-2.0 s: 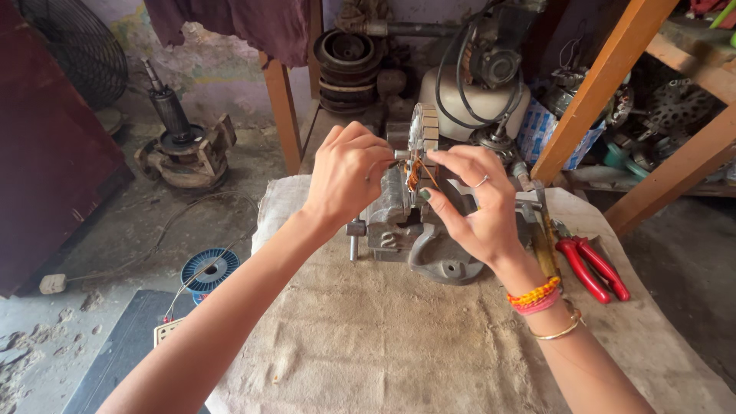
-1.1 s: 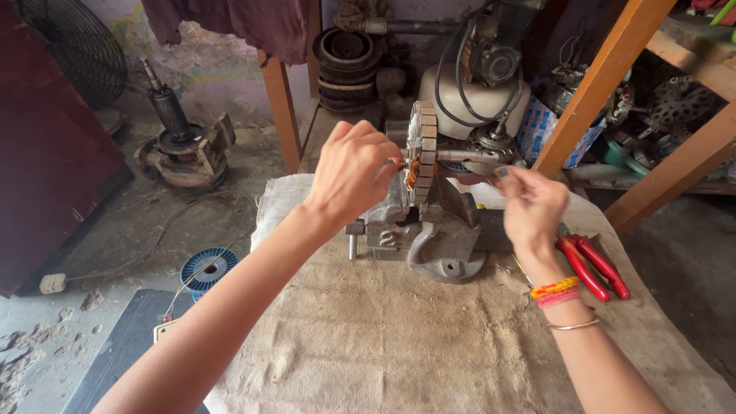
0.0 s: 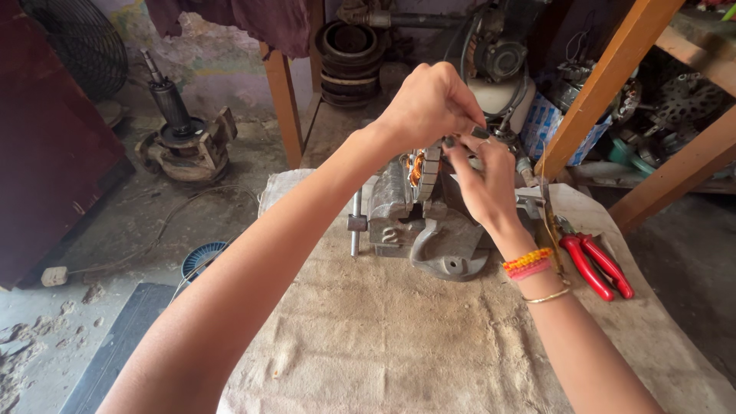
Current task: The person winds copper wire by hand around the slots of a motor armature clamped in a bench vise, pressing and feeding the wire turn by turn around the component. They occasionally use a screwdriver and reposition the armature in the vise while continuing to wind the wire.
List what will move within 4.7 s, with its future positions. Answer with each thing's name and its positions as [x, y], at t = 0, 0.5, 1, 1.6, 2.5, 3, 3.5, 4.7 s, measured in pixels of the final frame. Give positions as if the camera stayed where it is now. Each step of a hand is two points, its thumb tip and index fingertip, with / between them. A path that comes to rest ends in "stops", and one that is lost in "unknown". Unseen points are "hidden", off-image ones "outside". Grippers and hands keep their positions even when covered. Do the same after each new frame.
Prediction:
thin copper wire: [466, 137] [440, 136] [434, 139] [405, 158] [451, 166] [444, 177] [444, 178] [447, 209]
left hand: [467, 127]/[480, 116] [418, 128]/[431, 116] [406, 134]/[415, 127] [376, 155]/[387, 147] [378, 160]/[386, 152] [369, 156]/[386, 149] [370, 163]/[389, 156] [466, 215]/[471, 196]
right hand: [453, 143]/[450, 135] [446, 149]/[448, 140] [448, 146]/[448, 141] [437, 195]/[434, 169] [483, 171]/[469, 156] [471, 180]/[456, 177] [473, 174]/[459, 174] [476, 232]/[465, 223]

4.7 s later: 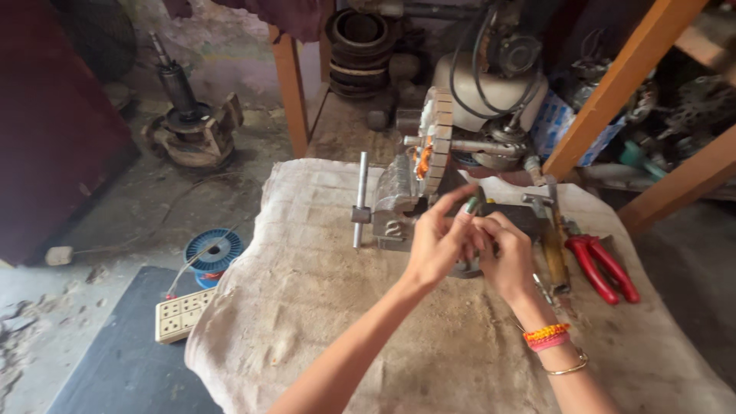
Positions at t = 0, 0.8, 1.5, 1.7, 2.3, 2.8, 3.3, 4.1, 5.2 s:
thin copper wire: [452, 205] [439, 229] [452, 287] [452, 289] [450, 289] [449, 293] [449, 294] [450, 293] [451, 305]
left hand: [472, 212]/[478, 193] [449, 252]/[443, 255] [455, 257]/[448, 259] [454, 257]/[447, 260] [451, 255]/[445, 258] [449, 254]/[444, 257] [449, 254]/[443, 257] [452, 256]/[446, 258] [457, 265]/[454, 263]
right hand: [481, 230]/[470, 220] [518, 216]/[463, 207] [454, 142]/[454, 143] [455, 141]/[452, 148] [452, 143]/[450, 145] [452, 142]/[450, 147] [451, 141]/[449, 141] [456, 140]/[451, 142] [448, 177]/[451, 169]

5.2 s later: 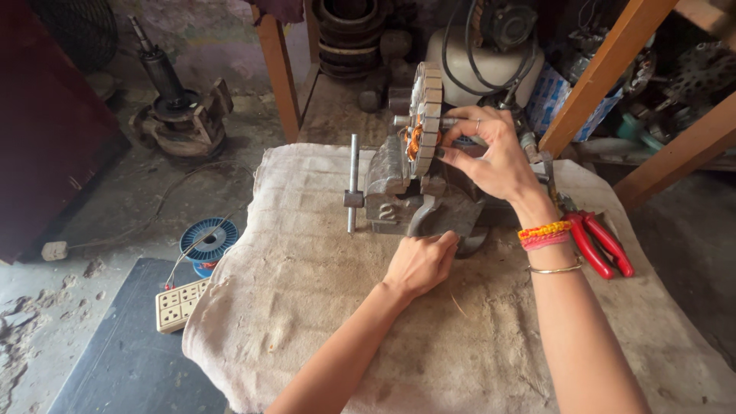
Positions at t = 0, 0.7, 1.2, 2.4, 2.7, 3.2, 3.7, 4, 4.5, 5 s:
yellow-handled screwdriver: hidden hidden hidden [530, 252] [525, 243] [667, 106] [529, 258] [498, 262] [477, 263] [541, 231]
thin copper wire: [449, 285] [415, 147] stops
left hand: [453, 246]/[450, 244] [412, 126]/[415, 119] [412, 124]/[412, 116] [399, 202]/[381, 165] stops
right hand: [442, 157]/[445, 149] [441, 160]/[446, 156] [442, 159]/[445, 153] [532, 223]/[536, 222] [533, 248]/[533, 245] [600, 167]/[596, 167] [472, 192]/[479, 184] [456, 194]/[463, 189] [446, 193]/[453, 187] [471, 177]/[478, 165]

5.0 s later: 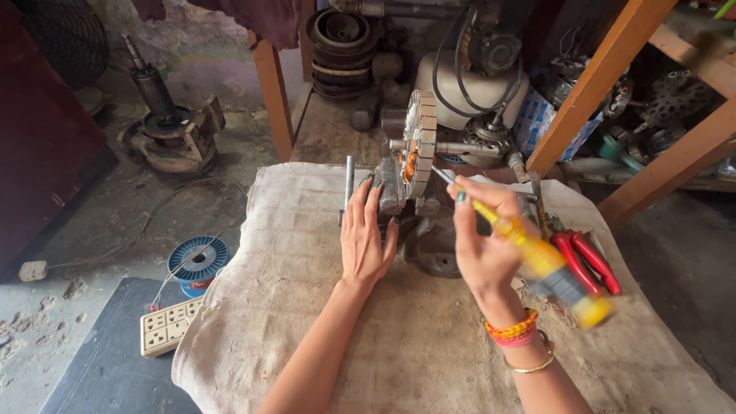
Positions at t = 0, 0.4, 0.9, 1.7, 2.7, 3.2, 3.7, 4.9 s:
yellow-handled screwdriver: [531, 251] [496, 258] [544, 225] [487, 255] [515, 274] [497, 278] [508, 270] [533, 228]
left hand: [392, 221]/[375, 183] [391, 221]/[374, 183] [392, 223]/[374, 185] [430, 178]/[412, 144] [425, 187]/[411, 148] stops
right hand: [462, 197]/[470, 185] [448, 197]/[455, 192] [466, 186]/[472, 176] [444, 198]/[452, 191] [458, 211]/[465, 202] [451, 213]/[455, 205] [454, 207]/[458, 198] [541, 257]/[551, 251]

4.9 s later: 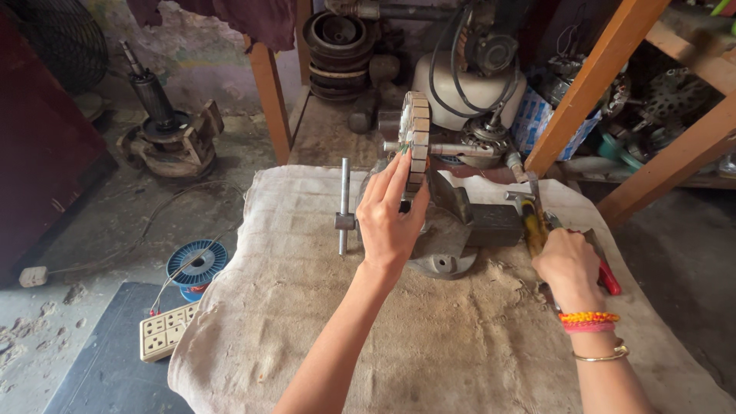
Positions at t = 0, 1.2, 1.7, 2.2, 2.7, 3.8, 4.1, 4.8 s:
yellow-handled screwdriver: [532, 228] hidden hidden hidden hidden [521, 272] stops
left hand: [420, 185]/[406, 149] [420, 185]/[406, 148] [419, 185]/[405, 147] [419, 185]/[405, 146] [416, 178]/[401, 147] [428, 205]/[415, 175] [423, 206]/[409, 172] [411, 192]/[396, 161]
right hand: [541, 257]/[551, 251] [432, 172]/[439, 146] [431, 174]/[439, 144] [431, 175]/[437, 145] [437, 159]/[432, 144] [455, 181]/[449, 163] [448, 188]/[445, 153] [423, 205]/[420, 195]

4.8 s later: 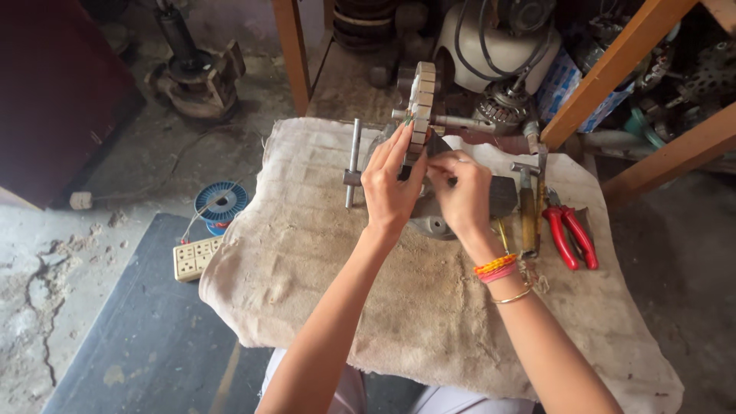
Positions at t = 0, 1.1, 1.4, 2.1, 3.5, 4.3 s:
thin copper wire: [432, 168] [460, 117] [447, 122] [413, 126] [455, 138] [499, 116]
left hand: [421, 154]/[408, 123] [450, 102]/[459, 101] [444, 113]/[454, 102] [369, 123]/[373, 113] [394, 148]/[414, 125] [463, 120]/[472, 122]
right hand: [432, 168]/[430, 157] [474, 124]/[464, 120] [442, 133]/[442, 123] [447, 129]/[443, 126] [487, 144]/[475, 136] [536, 115]/[532, 106]

